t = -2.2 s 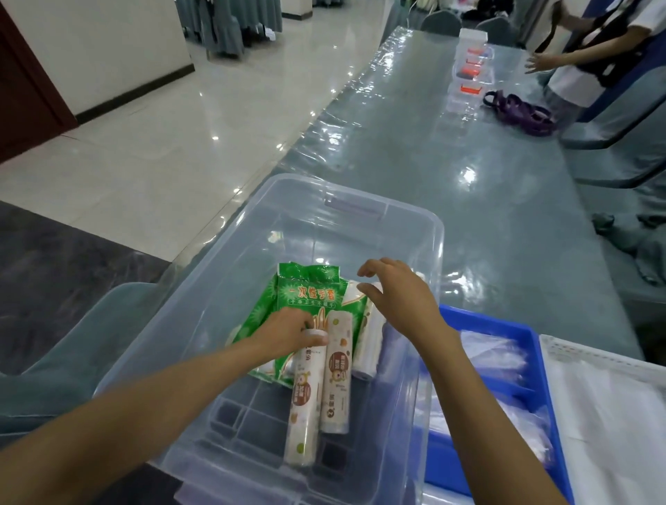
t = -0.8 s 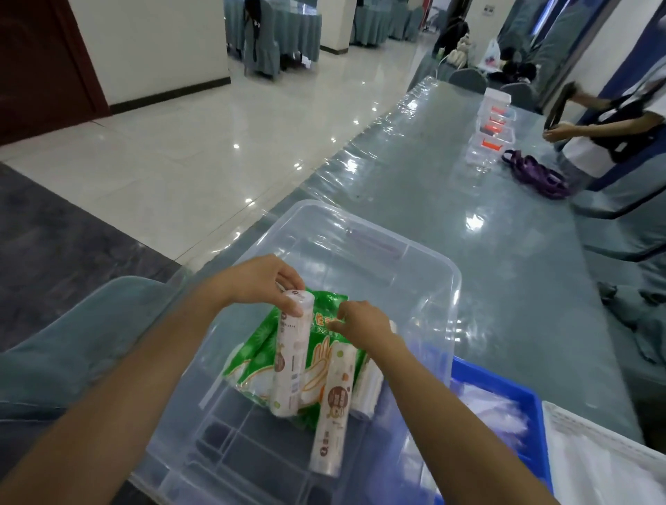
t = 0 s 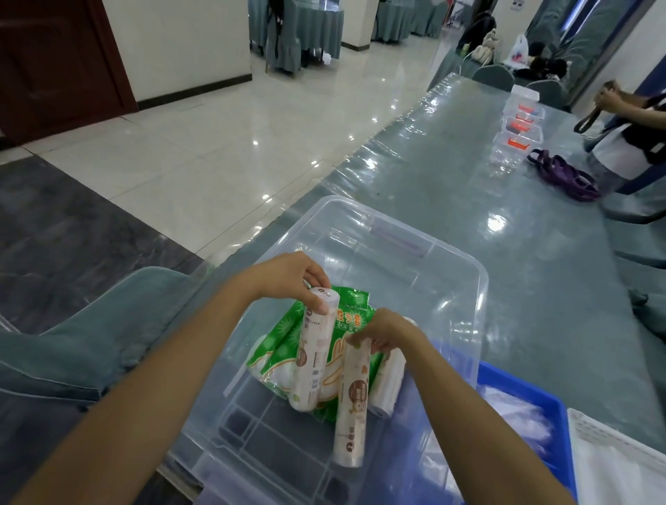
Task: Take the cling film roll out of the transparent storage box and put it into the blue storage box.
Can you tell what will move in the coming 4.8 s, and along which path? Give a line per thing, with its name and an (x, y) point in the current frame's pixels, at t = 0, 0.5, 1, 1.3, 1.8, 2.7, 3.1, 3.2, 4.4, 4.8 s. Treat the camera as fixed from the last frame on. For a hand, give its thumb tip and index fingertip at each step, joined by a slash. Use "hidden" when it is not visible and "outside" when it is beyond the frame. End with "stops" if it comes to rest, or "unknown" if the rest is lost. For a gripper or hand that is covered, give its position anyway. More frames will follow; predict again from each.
cling film roll with printed wrapper: (313, 350) (335, 372) (322, 416) outside hidden hidden hidden hidden outside outside
cling film roll with printed wrapper: (354, 401) (365, 368) (410, 343) (484, 409) outside outside outside outside outside outside
left hand: (326, 312)/(330, 289) (331, 305)/(336, 283) (342, 290)/(349, 252) (372, 298)/(377, 238) (618, 457)/(626, 361) outside outside outside outside outside
right hand: (349, 341)/(363, 340) (381, 324)/(383, 321) (452, 307)/(463, 292) (563, 390)/(597, 360) outside outside outside outside outside outside

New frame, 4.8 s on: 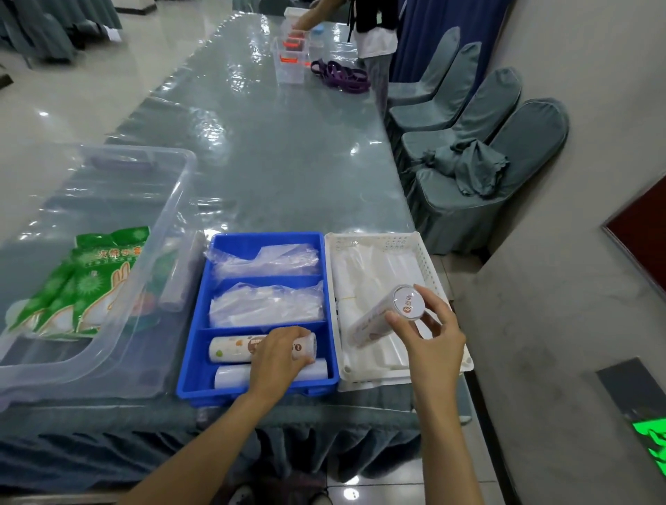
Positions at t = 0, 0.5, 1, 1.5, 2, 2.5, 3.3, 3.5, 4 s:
cling film roll with printed wrapper: (386, 317) (369, 316) (314, 319) (323, 319) (329, 310) (367, 310) (344, 319) (323, 330) (313, 344)
plain white cling film roll: (271, 374) (271, 374) (276, 370) (276, 369) (277, 361) (291, 343) (260, 328) (234, 318) (210, 298)
left hand: (313, 357)/(308, 331) (294, 361)/(295, 341) (232, 374)/(225, 358) (236, 371)/(218, 384) (249, 361)/(228, 354) (298, 327)/(256, 296) (269, 323)/(248, 291) (252, 313)/(222, 280) (220, 294)/(192, 260)
right hand: (389, 314)/(415, 287) (374, 315)/(397, 283) (317, 320)/(337, 284) (322, 324)/(342, 286) (332, 313)/(354, 275) (375, 316)/(398, 280) (355, 320)/(377, 282) (326, 329)/(343, 291) (297, 344)/(308, 308)

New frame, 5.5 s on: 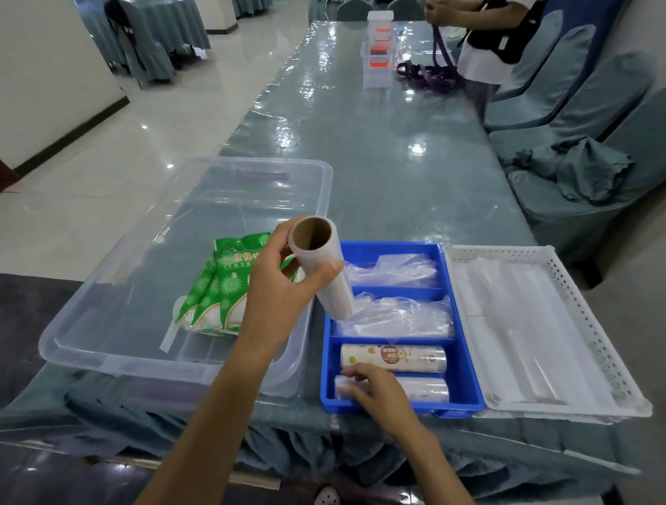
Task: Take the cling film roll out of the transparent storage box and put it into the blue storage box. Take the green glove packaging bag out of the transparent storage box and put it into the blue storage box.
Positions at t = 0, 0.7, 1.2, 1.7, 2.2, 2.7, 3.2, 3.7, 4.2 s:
plain white cling film roll: (324, 268) (370, 294) (382, 323) (373, 359) (371, 366) (388, 365) stops
left hand: (340, 264)/(319, 226) (406, 281)/(389, 241) (407, 315)/(386, 273) (375, 370)/(368, 333) (365, 382)/(354, 348) (383, 363)/(372, 337) (330, 284)/(318, 258) (191, 248)/(199, 235) (221, 258)/(223, 252)
right hand: (344, 386)/(341, 371) (392, 347)/(405, 307) (419, 353)/(423, 316) (431, 379)/(422, 340) (431, 386)/(422, 350) (428, 343)/(414, 319) (368, 267)/(348, 249) (249, 232)/(233, 223) (256, 234)/(252, 231)

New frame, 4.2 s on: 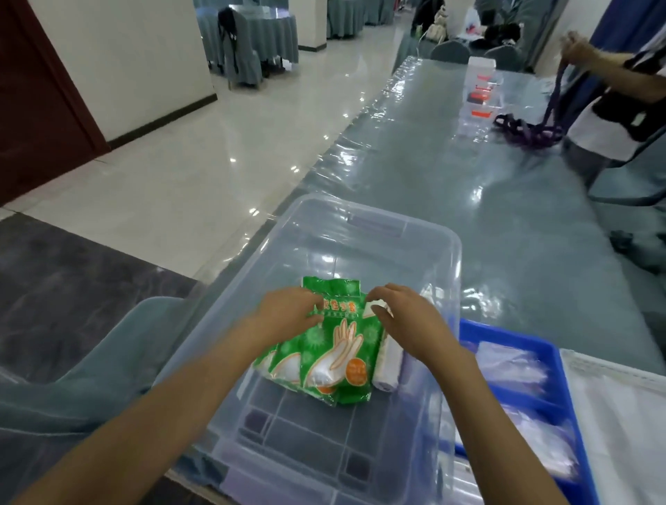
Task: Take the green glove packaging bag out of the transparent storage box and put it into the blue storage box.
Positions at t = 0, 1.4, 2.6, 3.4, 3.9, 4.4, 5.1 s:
green disposable glove bag: (338, 342) (334, 291) (272, 259) (276, 255) (322, 190) (575, 143) (632, 287)
green disposable glove bag: hidden (314, 364) (321, 340) (334, 307) (406, 218) outside outside
left hand: (322, 313)/(321, 304) (336, 287)/(320, 274) (284, 259)/(266, 240) (283, 256)/(265, 238) (315, 195)/(293, 177) (516, 158)/(483, 137) (599, 285)/(576, 265)
right hand: (375, 305)/(367, 296) (374, 306)/(367, 304) (331, 323)/(356, 312) (331, 289)/(339, 283) (402, 209)/(413, 201) (642, 199)/(656, 184) outside

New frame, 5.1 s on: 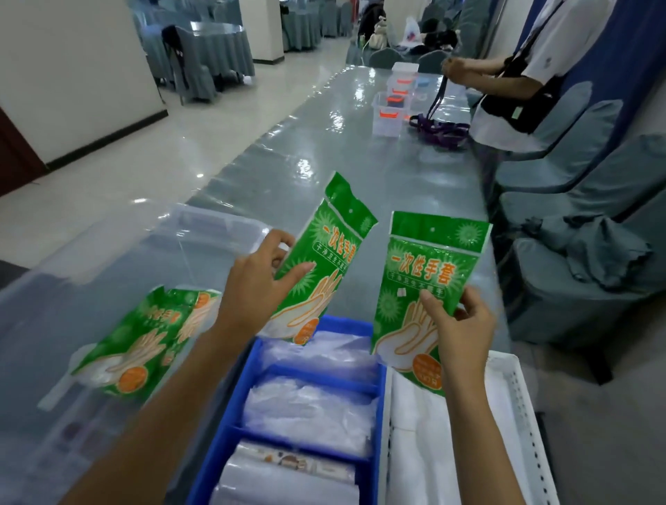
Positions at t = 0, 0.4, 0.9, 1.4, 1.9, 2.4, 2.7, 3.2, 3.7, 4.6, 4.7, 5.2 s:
green disposable glove bag: (317, 262) (331, 284) (332, 304) (337, 313) (331, 319) (327, 312) (327, 312) (327, 312) (327, 312) (325, 328) stops
green disposable glove bag: (425, 300) (433, 309) (446, 303) (446, 302) (441, 309) (421, 280) (395, 272) (347, 249) (340, 227) (349, 272) (342, 282) (332, 309)
left hand: (317, 264)/(294, 247) (320, 285)/(311, 271) (319, 300)/(321, 289) (333, 306)/(335, 299) (327, 312)/(329, 299) (366, 286)/(364, 266) (365, 283)/(366, 266) (318, 258)/(316, 244) (315, 232)/(313, 221) (337, 263)/(333, 256) (331, 272)/(329, 260) (325, 307)/(324, 297)
right hand: (423, 292)/(434, 286) (432, 304)/(443, 300) (445, 300)/(456, 295) (445, 298)/(454, 295) (440, 305)/(451, 301) (427, 281)/(431, 276) (406, 272)/(411, 267) (388, 289)/(391, 280) (365, 305)/(367, 295) (365, 337)/(364, 326) (365, 337)/(365, 328) (367, 332)/(368, 325)

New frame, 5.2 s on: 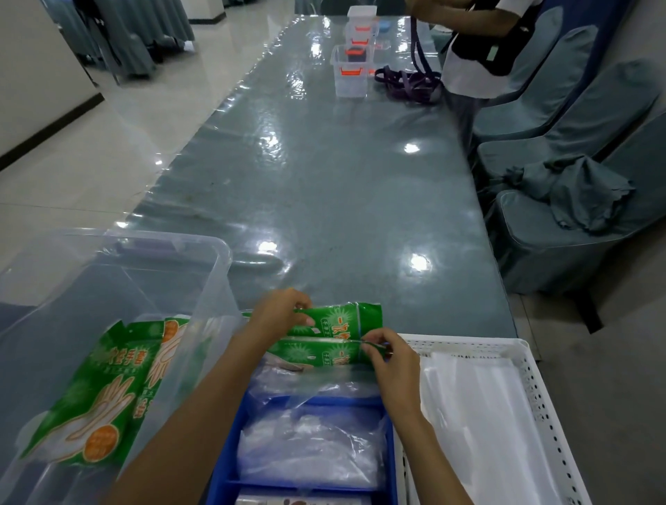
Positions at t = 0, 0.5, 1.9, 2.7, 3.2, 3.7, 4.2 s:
green disposable glove bag: (317, 352) (321, 346) (331, 343) stops
green disposable glove bag: (96, 394) (96, 394) (96, 394) (95, 397) (123, 387) (149, 385) (112, 380)
left hand: (312, 323)/(310, 310) (317, 309)/(320, 308) (63, 358)/(73, 343) (142, 392)/(136, 358) (164, 410)/(182, 371) (127, 380)/(120, 356) (104, 367)/(100, 349)
right hand: (364, 346)/(363, 340) (368, 335)/(365, 327) (125, 341)/(116, 327) (118, 341)/(122, 333) stops

